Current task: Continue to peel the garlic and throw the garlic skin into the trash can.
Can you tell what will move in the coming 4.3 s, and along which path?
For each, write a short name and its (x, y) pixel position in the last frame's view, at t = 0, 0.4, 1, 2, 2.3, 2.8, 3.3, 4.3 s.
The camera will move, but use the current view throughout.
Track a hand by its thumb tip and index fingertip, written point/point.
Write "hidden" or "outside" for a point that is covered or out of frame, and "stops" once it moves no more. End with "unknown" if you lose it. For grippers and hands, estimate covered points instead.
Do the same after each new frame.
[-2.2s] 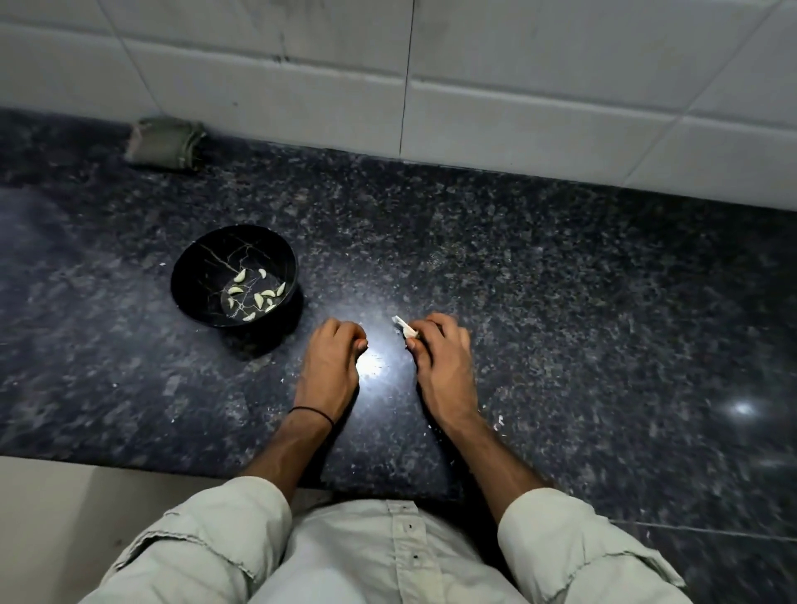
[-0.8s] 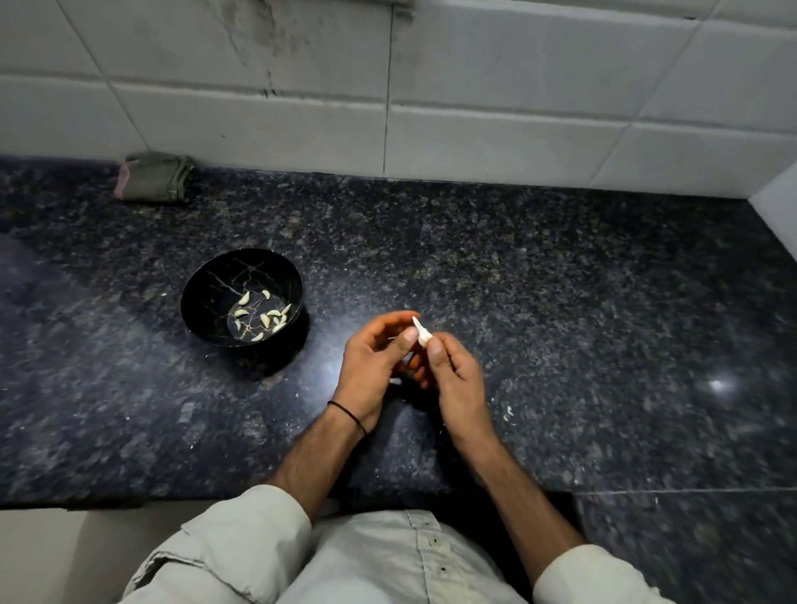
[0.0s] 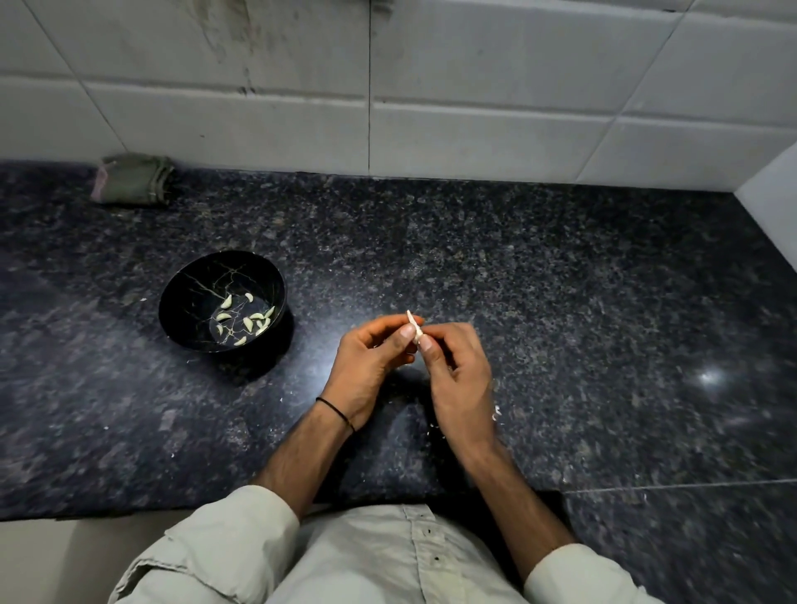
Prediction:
unpeeled garlic piece with stem: (415, 329) (417, 326) (432, 325) (413, 324) stops
small garlic clove: hidden hidden hidden (440, 345) (439, 347) (437, 366) (437, 368) (439, 360)
left hand: (412, 332)/(418, 322) (416, 334)/(421, 321) (427, 328)/(428, 318) (408, 315)/(409, 317) (425, 340)/(433, 331) (433, 358)/(441, 364) (436, 366)/(439, 371) (432, 357)/(432, 362)
right hand: (425, 337)/(418, 335) (429, 330)/(420, 333) (449, 316)/(439, 326) (445, 348)/(441, 344) (444, 352)/(445, 351) (435, 368)/(444, 366) (438, 371)/(445, 373) (449, 365)/(445, 365)

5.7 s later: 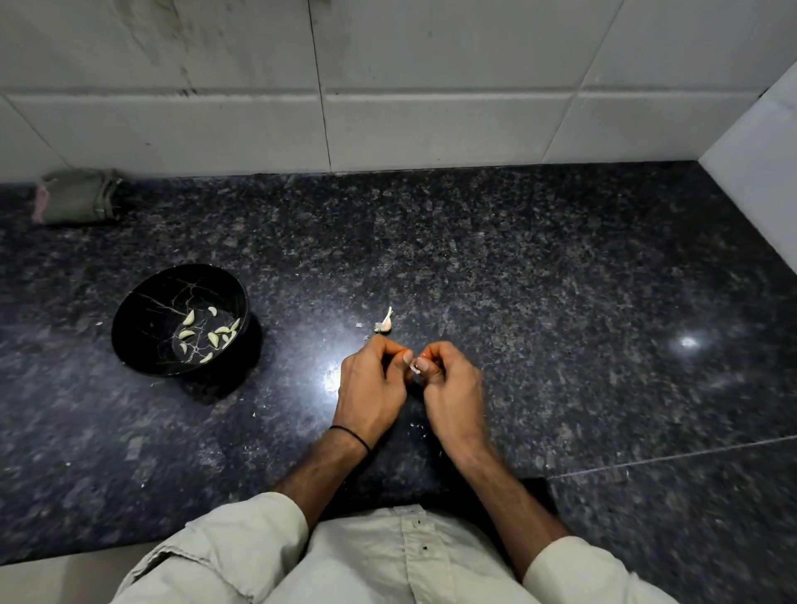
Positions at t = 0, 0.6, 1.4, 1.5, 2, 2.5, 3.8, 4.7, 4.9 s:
small garlic clove: (413, 366) (414, 363) (409, 365) (409, 365) (405, 364) (407, 364) (414, 359) (403, 353) (403, 354)
right hand: (420, 362)/(420, 366) (430, 357)/(420, 357) (415, 365)/(420, 364) (415, 364)/(419, 365) (412, 363)/(416, 363) (419, 369)/(417, 374) (421, 344)/(419, 367) (410, 344)/(417, 371) (408, 354)/(407, 359)

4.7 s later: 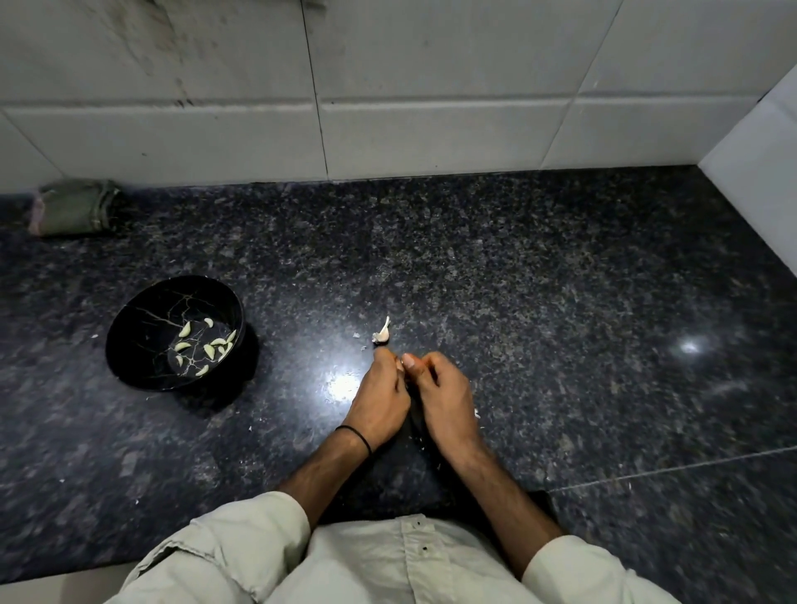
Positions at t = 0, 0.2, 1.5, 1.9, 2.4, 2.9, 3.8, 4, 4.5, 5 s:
small garlic clove: (400, 365) (400, 365) (413, 374) (417, 375) (411, 377) (412, 377) (413, 372) (412, 370) (387, 365) (356, 364)
left hand: (401, 362)/(397, 369) (397, 360)/(397, 369) (402, 377)/(402, 375) (417, 376)/(414, 378) (402, 369)/(407, 372) (411, 373)/(412, 376) (404, 373)/(408, 372) (399, 369)/(406, 371) (382, 363)/(382, 372) (347, 367)/(352, 364)
right hand: (407, 356)/(414, 383) (406, 365)/(404, 371) (425, 368)/(422, 374) (426, 370)/(419, 373) (422, 365)/(417, 369) (420, 371)/(415, 367) (419, 372)/(415, 369) (422, 368)/(418, 367) (416, 379)/(409, 371) (442, 376)/(420, 362)

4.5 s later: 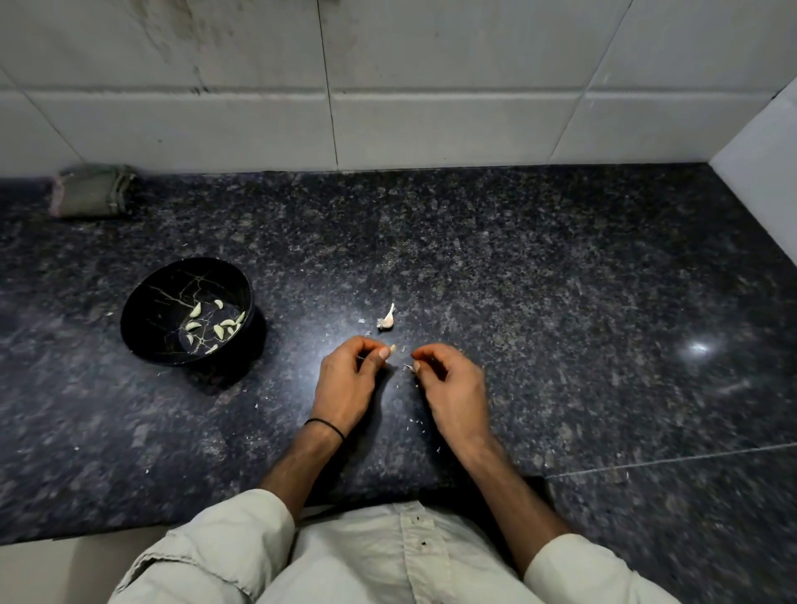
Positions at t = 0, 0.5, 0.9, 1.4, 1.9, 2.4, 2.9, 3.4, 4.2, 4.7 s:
small garlic clove: (391, 349) (361, 347) (363, 357) stops
garlic skin scraps: (410, 367) (415, 370) (407, 369) (440, 413) (479, 395) (464, 407) hidden hidden (491, 393) (598, 591)
left hand: (386, 347)/(386, 356) (352, 350)/(357, 348) (347, 367)/(362, 362) (410, 414)/(422, 414) (401, 416)/(417, 412) (403, 418)/(421, 413) (413, 413)/(431, 411) (419, 411)/(435, 410) (439, 387)/(453, 388) (541, 519)/(555, 532)
right hand: (419, 363)/(412, 356) (445, 362)/(424, 348) (405, 395)/(398, 368) (454, 436)/(439, 418) (489, 387)/(472, 378) (491, 430)/(467, 410) (485, 423)/(467, 413) (497, 431)/(468, 415) (493, 396)/(491, 385) (591, 600)/(606, 590)

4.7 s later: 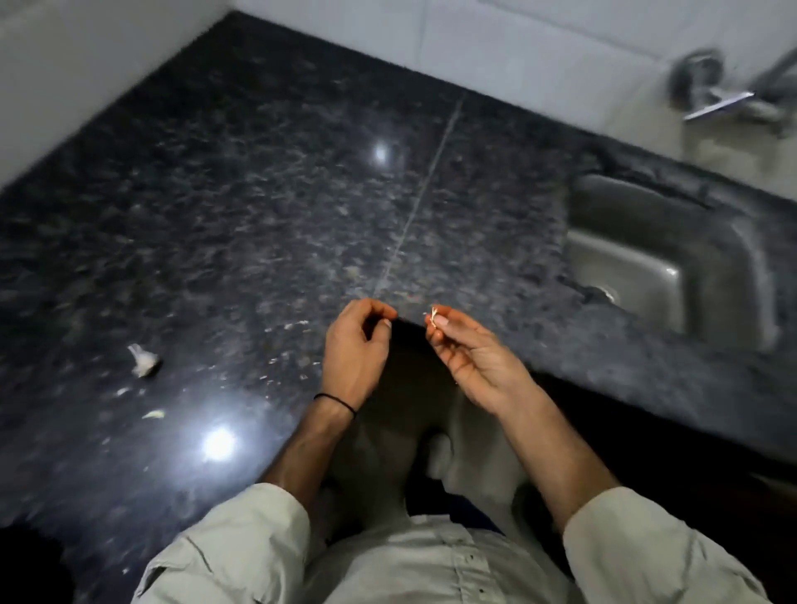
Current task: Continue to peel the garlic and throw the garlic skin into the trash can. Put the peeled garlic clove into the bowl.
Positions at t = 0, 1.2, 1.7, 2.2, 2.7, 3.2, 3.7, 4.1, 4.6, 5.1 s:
garlic skin scraps: (432, 315) (644, 566) hidden hidden hidden hidden hidden hidden hidden hidden
left hand: (382, 325)/(392, 320) (635, 544)/(634, 549) (571, 501)/(578, 511) (570, 502)/(575, 507) (574, 503)/(578, 508) (583, 486)/(594, 493) (587, 473)/(609, 476) (393, 443)/(411, 437) (165, 494)/(181, 480) (161, 404)/(134, 416)
right hand: (434, 323)/(432, 310) (640, 575)/(648, 569) unknown

